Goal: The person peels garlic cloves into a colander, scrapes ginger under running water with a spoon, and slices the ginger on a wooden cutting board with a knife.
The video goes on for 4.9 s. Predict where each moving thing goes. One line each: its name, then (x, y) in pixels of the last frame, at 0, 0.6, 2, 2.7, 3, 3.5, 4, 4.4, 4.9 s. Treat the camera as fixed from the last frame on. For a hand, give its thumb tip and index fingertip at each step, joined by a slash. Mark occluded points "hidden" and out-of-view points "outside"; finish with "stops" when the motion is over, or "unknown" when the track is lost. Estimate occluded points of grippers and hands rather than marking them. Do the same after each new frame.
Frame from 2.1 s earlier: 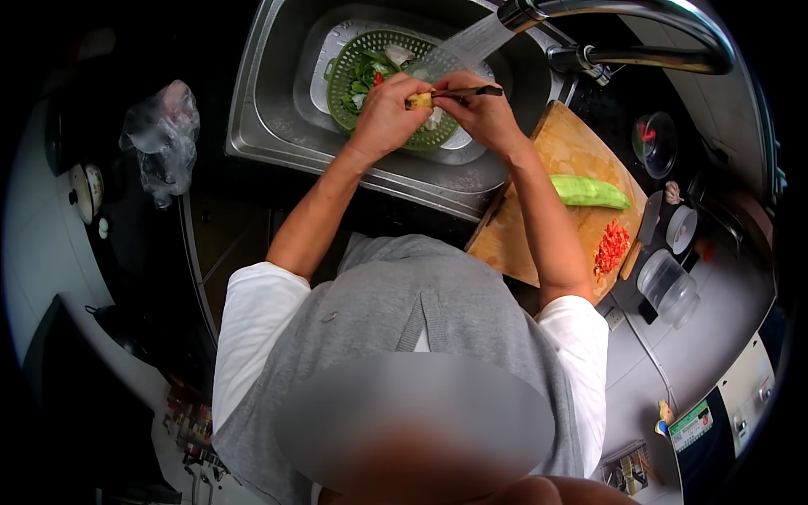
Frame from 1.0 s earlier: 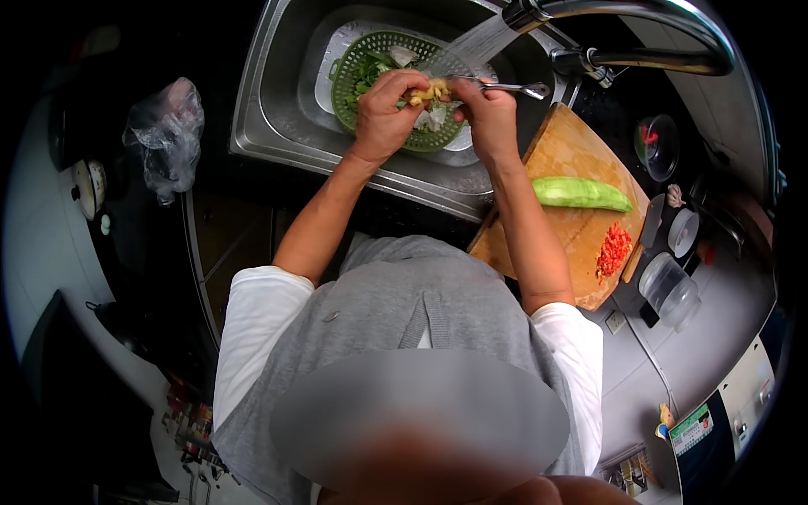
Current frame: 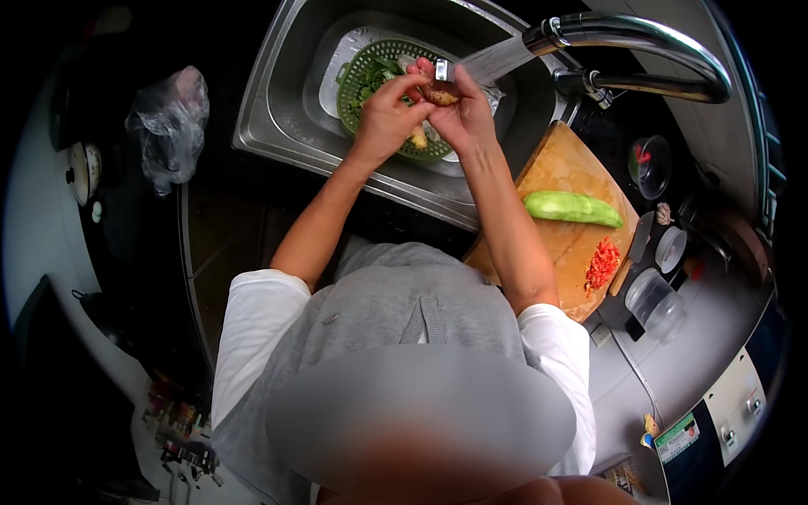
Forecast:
metal peeler: (462, 78) (487, 92) (500, 98) (493, 110) (494, 96) (500, 92) stops
left hand: (422, 99)/(424, 94) (433, 99)/(433, 85) (431, 107)/(432, 91) (433, 105)/(445, 89) (435, 106)/(441, 94) (428, 106)/(434, 94) (431, 110)/(435, 94) (430, 111)/(427, 97) (431, 112)/(428, 95)
right hand: (458, 66)/(427, 63) (447, 92)/(443, 93) (455, 96)/(446, 95) (454, 106)/(449, 103) (457, 98)/(453, 94) (460, 93)/(452, 94) (459, 96)/(451, 96) (461, 101)/(450, 99) (468, 95)/(453, 98)

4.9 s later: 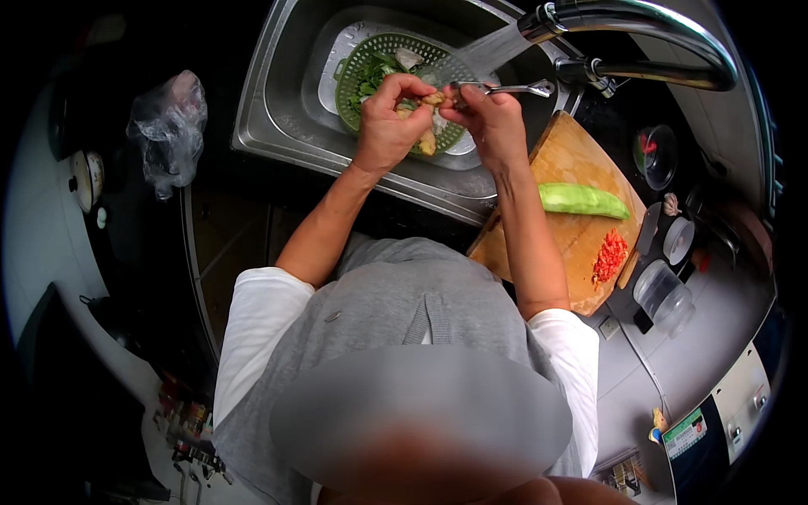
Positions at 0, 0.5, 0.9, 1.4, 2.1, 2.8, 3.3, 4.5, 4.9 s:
large ginger piece: (425, 141) (416, 131) (422, 134) (417, 123) (413, 139) (408, 138) (411, 139) (408, 152) (406, 155)
metal peeler: (502, 88) (505, 90) (505, 91) (491, 108) (488, 90) (501, 83) (506, 86) (489, 100) (488, 97)
left hand: (428, 105)/(425, 89) (418, 99)/(410, 86) (424, 99)/(414, 83) (419, 91)/(422, 75) (425, 106)/(431, 98) (425, 101)/(435, 93) (419, 96)/(428, 91) (431, 107)/(438, 86) (431, 110)/(441, 95)
right hand: (466, 87)/(451, 90) (468, 84)/(454, 86) (464, 86)/(454, 86) (447, 103)/(446, 97) (445, 103)/(442, 99) (461, 86)/(451, 81) (462, 85)/(454, 86) (448, 105)/(443, 103) (443, 105)/(440, 104)

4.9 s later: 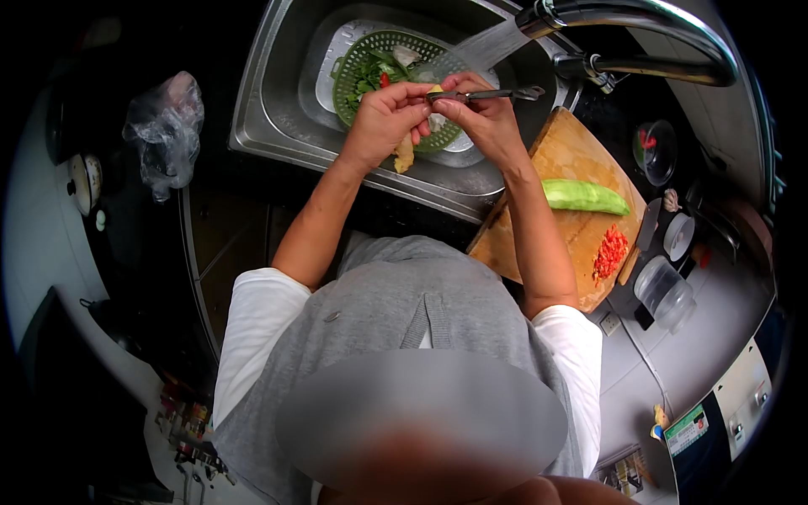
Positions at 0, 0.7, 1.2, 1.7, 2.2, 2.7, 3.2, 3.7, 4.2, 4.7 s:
large ginger piece: (404, 153) (399, 152) (397, 159) (388, 149) (355, 144) (415, 98) (402, 82) (398, 91) (410, 94) (418, 89)
small ginger piece: (434, 91) (433, 89) (435, 106) (428, 102) (374, 101) hidden hidden hidden hidden hidden
metal peeler: (486, 93) (482, 89) (485, 67) (493, 65) (461, 69) (494, 67) (455, 45) (454, 37) (480, 65) (463, 51)
left hand: (428, 107)/(439, 91) (427, 102)/(433, 100) (430, 114)/(437, 112) (420, 105)/(434, 109) (367, 103)/(382, 90) (405, 69)/(415, 65) (394, 63)/(403, 61) (382, 72)/(387, 70) (396, 74)/(400, 72) (423, 88)/(423, 84)
right hand: (441, 102)/(438, 100) (439, 99)/(436, 96) (448, 90)/(442, 92) (455, 76)/(443, 81) (445, 64)/(430, 67) (463, 58)/(449, 61) (453, 45)/(437, 44) (439, 32)/(426, 37) (465, 58)/(454, 57) (464, 47)/(448, 46)

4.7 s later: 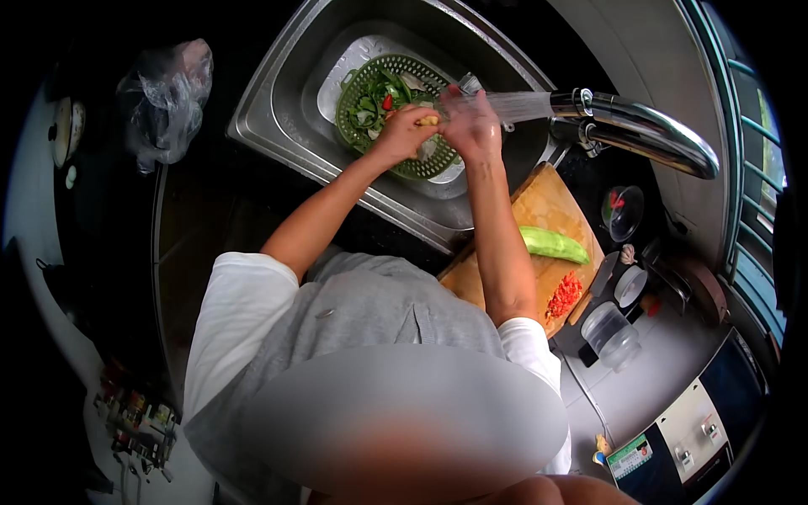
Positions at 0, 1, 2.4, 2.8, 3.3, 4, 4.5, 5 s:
large ginger piece: (427, 121) (396, 99) (374, 183) (452, 258) (520, 303) (536, 275) (601, 277) (598, 277)
small ginger piece: hidden hidden hidden (488, 246) (550, 298) (546, 288) stops
metal peeler: (481, 98) (523, 131) (622, 288) stops
cleaver with wooden handle: (598, 283) (598, 283) (598, 283) (598, 283) (600, 283) (591, 322) (585, 339) (557, 331)
left hand: (432, 122)/(433, 118) (412, 70)/(423, 80) (412, 167)/(415, 166) (492, 247)/(491, 242) (554, 302)/(553, 295) (553, 291)/(555, 280) (606, 289)/(609, 280) (553, 290)/(559, 284)
right hand: (479, 93)/(463, 88) (509, 128)/(489, 119) (611, 290)/(612, 285) (624, 297)/(626, 293) (583, 312)/(592, 302) (571, 347)/(573, 336) (564, 359)/(565, 351) (555, 360)/(547, 345)

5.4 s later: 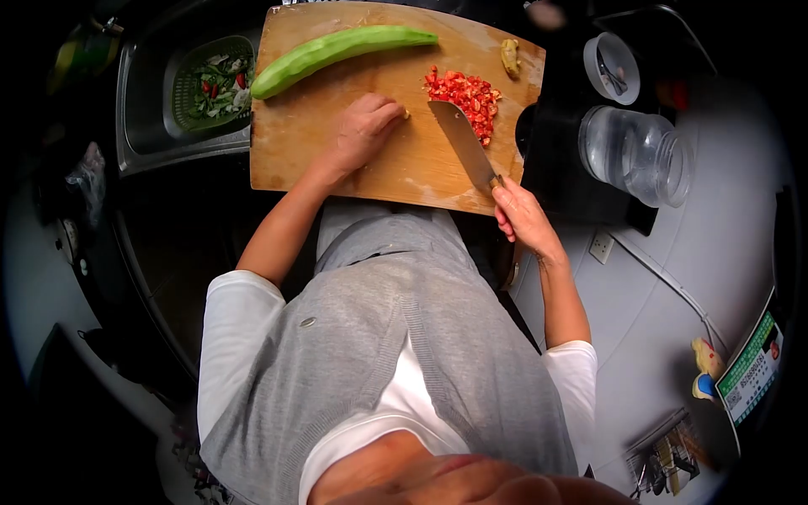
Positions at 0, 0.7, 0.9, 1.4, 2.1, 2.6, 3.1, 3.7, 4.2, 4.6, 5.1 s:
cleaver with wooden handle: (467, 151) (431, 161) (420, 147) (430, 159) (431, 160) (426, 152) (427, 151) (429, 136) (424, 141) (420, 143) (459, 145)
left hand: (397, 122)/(397, 112) (398, 139)/(404, 130) (397, 138)/(403, 130) (397, 138)/(404, 130) (393, 141)/(403, 132) (393, 139)/(401, 131) (392, 141)/(399, 133) (392, 140)/(401, 131) (396, 139)/(408, 127) (388, 133)/(393, 118) (389, 122)/(391, 116)
right hand: (495, 190)/(489, 197) (459, 209)/(465, 195) (448, 195)/(454, 180) (449, 198)/(453, 186) (450, 200)/(453, 191) (446, 193)/(449, 188) (451, 192)/(458, 207) (448, 180)/(450, 195) (446, 190)/(451, 177) (447, 199)/(447, 186) (481, 188)/(450, 190)

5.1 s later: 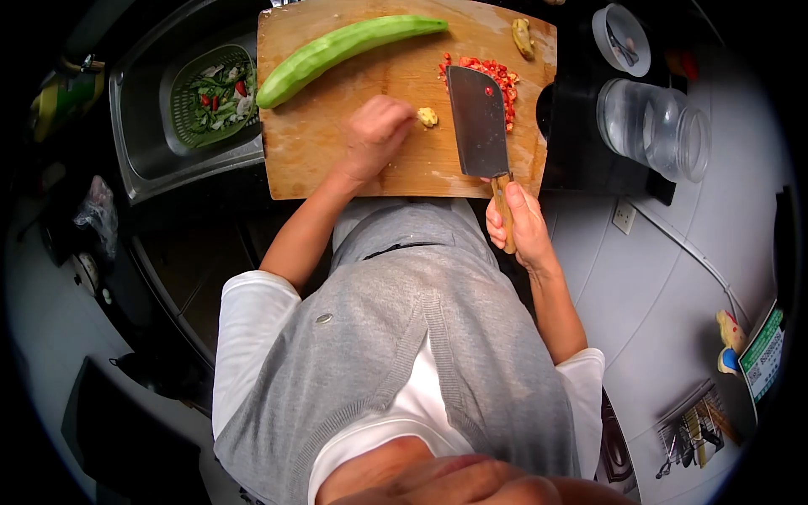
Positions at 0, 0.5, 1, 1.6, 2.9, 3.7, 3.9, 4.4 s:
cleaver with wooden handle: (482, 134) (465, 137) (461, 142) (448, 140) (441, 129) (439, 134) stops
left hand: (409, 118)/(411, 112) (419, 132)/(430, 123) (419, 129)/(429, 119) (418, 127)/(429, 117) (414, 128)/(425, 118) (412, 129)/(421, 121) stops
right hand: (513, 182)/(481, 184) (495, 181)/(482, 190) (487, 191)/(487, 179) (476, 189)/(479, 174) (470, 182)/(469, 176) (468, 181)/(467, 186) (469, 181)/(468, 188) (475, 186)/(473, 199)

